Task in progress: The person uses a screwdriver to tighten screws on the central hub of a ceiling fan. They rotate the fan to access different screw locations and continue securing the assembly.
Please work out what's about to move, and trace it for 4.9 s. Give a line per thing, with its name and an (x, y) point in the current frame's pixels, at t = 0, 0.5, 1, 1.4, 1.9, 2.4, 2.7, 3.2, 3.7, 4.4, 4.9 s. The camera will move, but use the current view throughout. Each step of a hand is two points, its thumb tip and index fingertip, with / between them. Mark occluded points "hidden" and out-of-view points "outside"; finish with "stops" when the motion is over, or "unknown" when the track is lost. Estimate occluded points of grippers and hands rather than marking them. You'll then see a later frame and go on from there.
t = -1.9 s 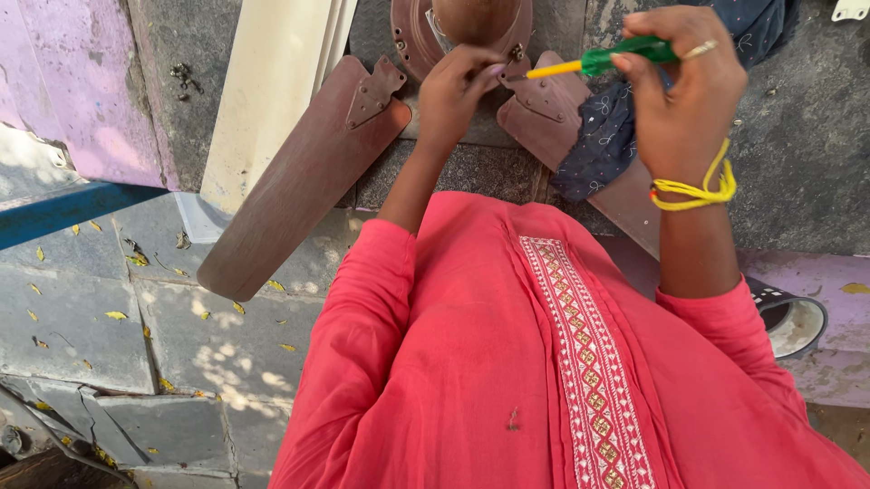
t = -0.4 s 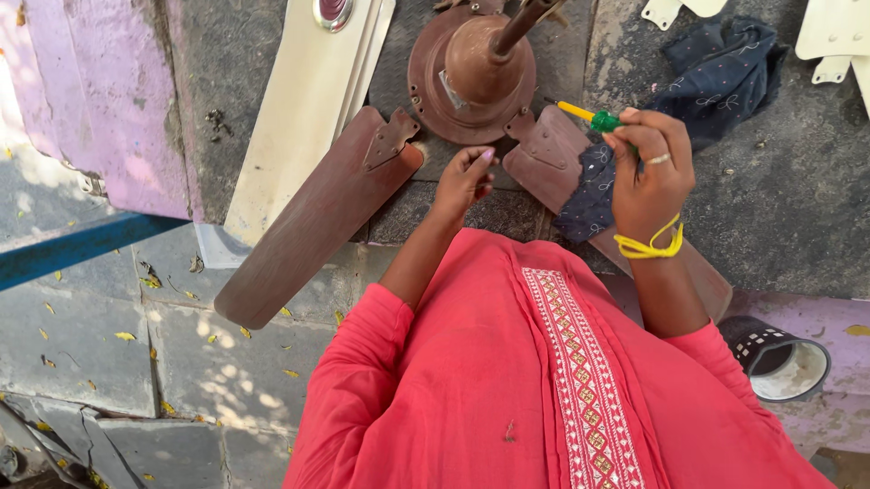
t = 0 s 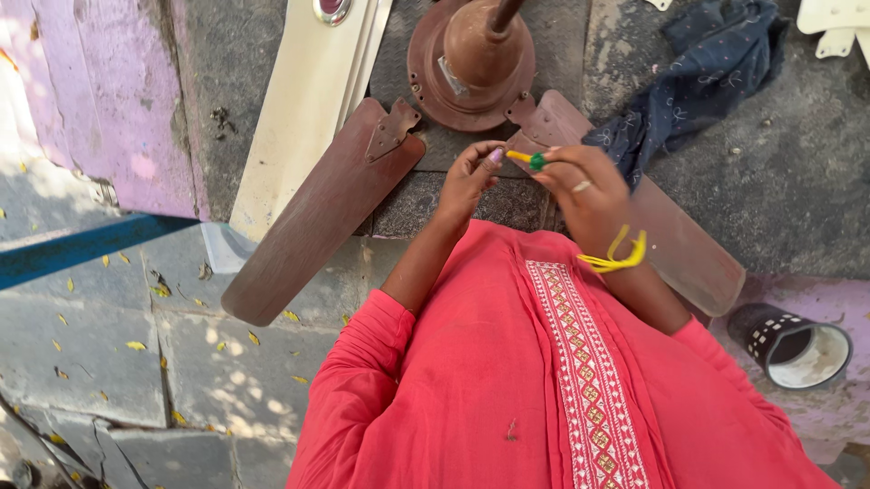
green and yellow screwdriver: (531, 160) (527, 164) (541, 171) (556, 167) (611, 158) (571, 176) (537, 189) (524, 199) (525, 193) (656, 82) (632, 57)
dark blue patterned cloth: (687, 88) (687, 88) (687, 88) (687, 88) (687, 88) (664, 75) (662, 59) (695, 22) stops
small metal screw: (499, 153) (551, 164) (680, 154) (742, 149) (757, 143) (752, 117) stops
left hand: (497, 157)/(504, 147) (519, 173)/(530, 171) (538, 178)/(545, 155) (576, 171)/(560, 163) (635, 165)/(619, 149) (570, 190)/(574, 163) (545, 200)/(542, 176) (531, 205)/(527, 187) (551, 185)/(537, 167) (517, 131)/(519, 102) (520, 154)/(527, 120)
right hand: (538, 180)/(549, 169) (530, 182)/(534, 165) (555, 177)/(566, 169) (690, 149)/(698, 151) (685, 159)/(714, 154) (574, 166)/(598, 141) (570, 166)/(563, 151) (549, 183)/(570, 109) (513, 185)/(499, 167) (641, 71)/(667, 66) (700, 46)/(637, 57)

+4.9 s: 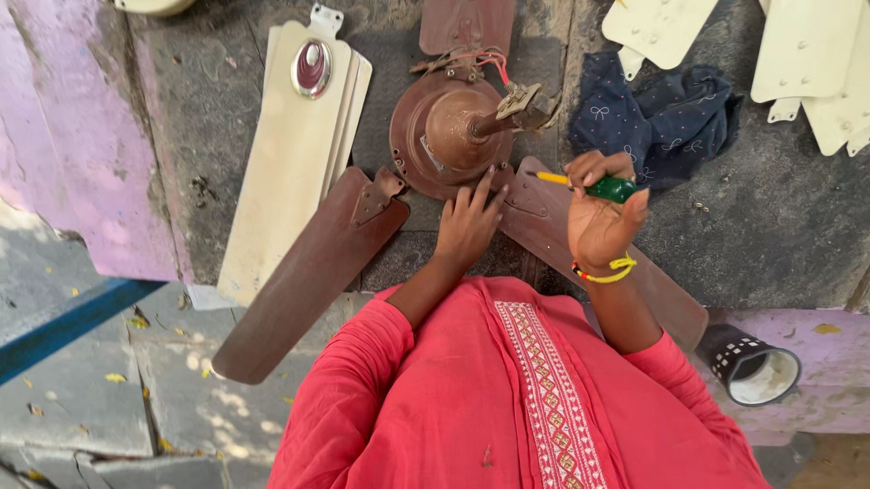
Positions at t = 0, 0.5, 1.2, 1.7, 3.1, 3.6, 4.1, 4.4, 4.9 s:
green and yellow screwdriver: (590, 185) (569, 170) (552, 168) (544, 165) (540, 143) stops
left hand: (497, 216)/(503, 186) (497, 210)/(499, 186) (499, 197)/(499, 183) (511, 183)/(514, 168) (526, 156)/(529, 137) stops
right hand: (646, 192)/(596, 179) (636, 162)/(583, 171) (598, 153)/(576, 156) (563, 143)/(562, 136) (554, 139)/(547, 131) (565, 127)/(563, 123) (560, 129)/(556, 122) (559, 122)/(560, 113) (562, 143)/(554, 137)

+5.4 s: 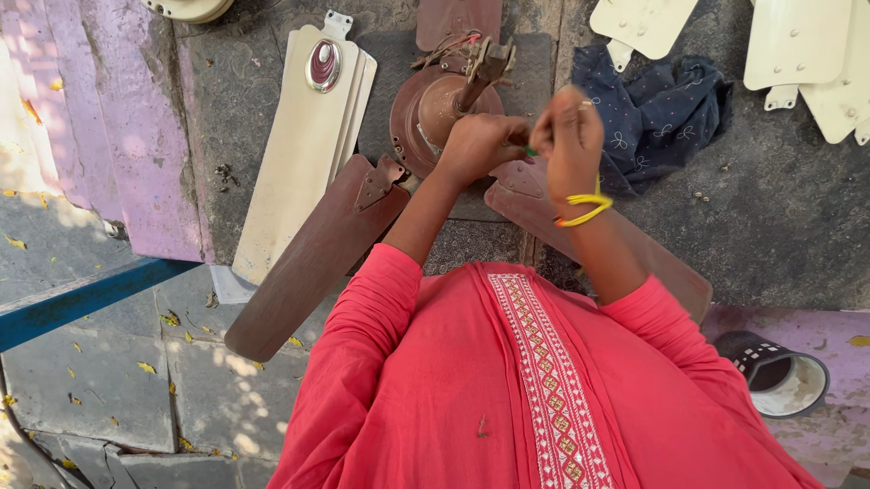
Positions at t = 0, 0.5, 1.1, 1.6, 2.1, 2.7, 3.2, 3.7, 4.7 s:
green and yellow screwdriver: (530, 149) (532, 140) (526, 139) (526, 139) (525, 140) (525, 140) (529, 134) (528, 138) (533, 132)
right hand: (560, 103)/(544, 124) (539, 117)/(570, 111) (543, 148)/(533, 132) (527, 151)/(534, 125) (529, 144)/(543, 131) (532, 153)/(543, 129) (534, 143)/(549, 123) (526, 144)/(537, 127) (544, 142)/(547, 126)

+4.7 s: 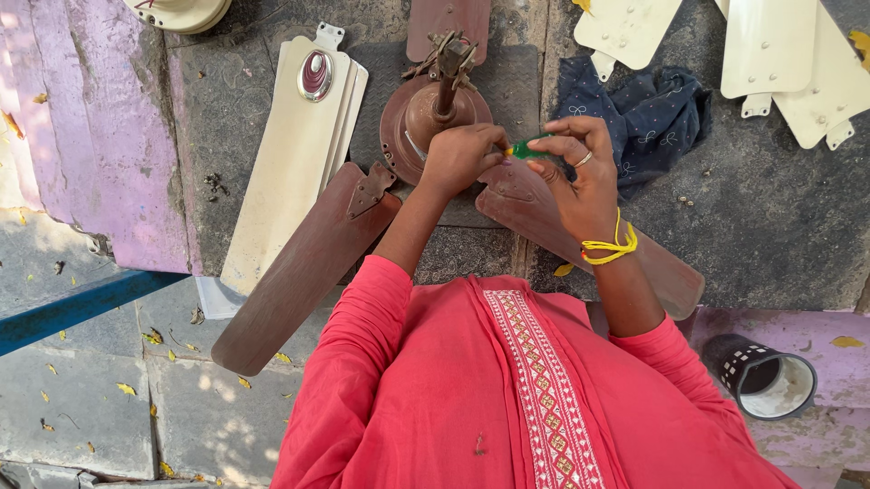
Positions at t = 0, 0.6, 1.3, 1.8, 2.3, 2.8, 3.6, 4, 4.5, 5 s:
right hand: (534, 161)/(537, 145) (539, 155)/(547, 137) (536, 157)/(541, 143) (536, 163)/(540, 144) (537, 165)/(538, 146) (531, 165)/(537, 144) (538, 159)/(544, 142) (541, 161)/(545, 140) (543, 158)/(550, 137) (555, 151)/(559, 146)

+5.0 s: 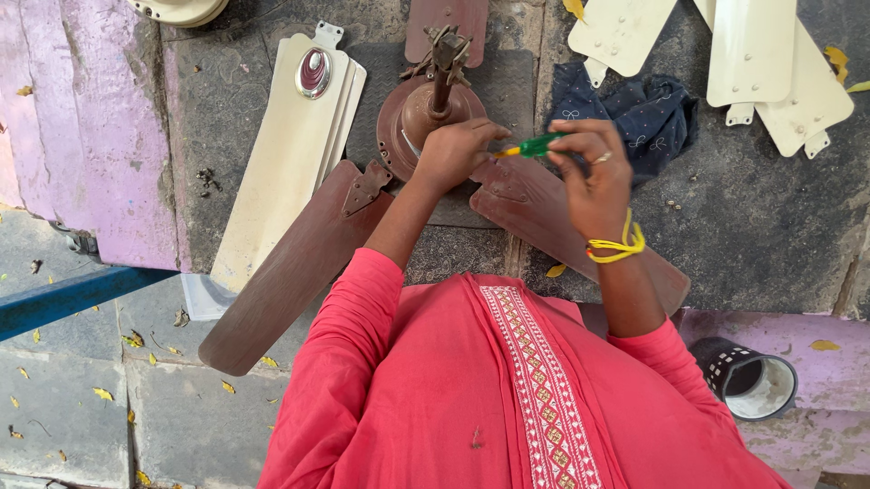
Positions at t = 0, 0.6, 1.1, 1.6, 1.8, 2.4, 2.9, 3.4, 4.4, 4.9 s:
green and yellow screwdriver: (527, 147) (548, 174) (557, 180) (558, 181) (560, 183) (657, 242) (761, 260) (779, 259) (764, 257) outside
brown fan blade: (576, 235) (576, 235) (576, 235) (576, 235) (576, 235) (576, 235) (576, 235) (576, 235) (613, 242) (633, 248)
small metal screw: hidden hidden hidden hidden (479, 172) (559, 207) (641, 207) (652, 206) hidden hidden
left hand: (493, 158)/(503, 135) (478, 163)/(480, 151) (470, 161)/(474, 151) (480, 163)/(474, 152) (485, 173)/(480, 169) (558, 208)/(563, 201) (641, 210)/(642, 201) (652, 209)/(659, 200) (585, 272)/(649, 243) (588, 266)/(647, 234)
right hand: (553, 149)/(557, 144) (575, 176)/(579, 171) (581, 185)/(584, 180) (584, 187)/(587, 181) (584, 191)/(589, 186) (683, 265)/(701, 266) (770, 284)/(787, 288) (789, 283)/(805, 283) (775, 264)/(793, 259) outside

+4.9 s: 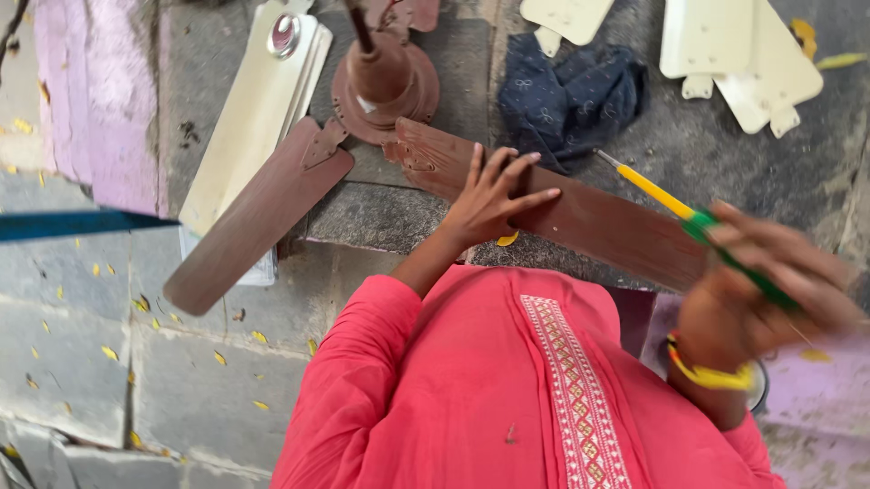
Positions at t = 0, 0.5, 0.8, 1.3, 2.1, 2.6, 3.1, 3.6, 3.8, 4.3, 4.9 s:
green and yellow screwdriver: (700, 224) (519, 185) (458, 171) (392, 157) (390, 156) (430, 183) (415, 182) (484, 194) (496, 192) (496, 178) (525, 178)
brown fan blade: (544, 204) (292, 223) (114, 236) (220, 232) (227, 222) (236, 229) (162, 172) (225, 117) (239, 123) stops
brown fan blade: (261, 213) (261, 213) (261, 213) (261, 213) (261, 213) (290, 234) (228, 174) (242, 122) stops
brown ceiling fan motor with downrod: (385, 90) (385, 90) (385, 90) (385, 90) (385, 90) (385, 90) (385, 90) (385, 90) (385, 90) (385, 90) (417, 86)
left hand: (513, 230)/(557, 190) (369, 180)/(258, 144) (219, 189)/(211, 221) (293, 215)/(315, 264) (343, 231)/(309, 197) (338, 219)/(322, 202) (305, 166)/(290, 150) (301, 137)/(285, 124) (310, 125)/(295, 109) (440, 143)/(432, 114) (414, 8)/(427, 24)

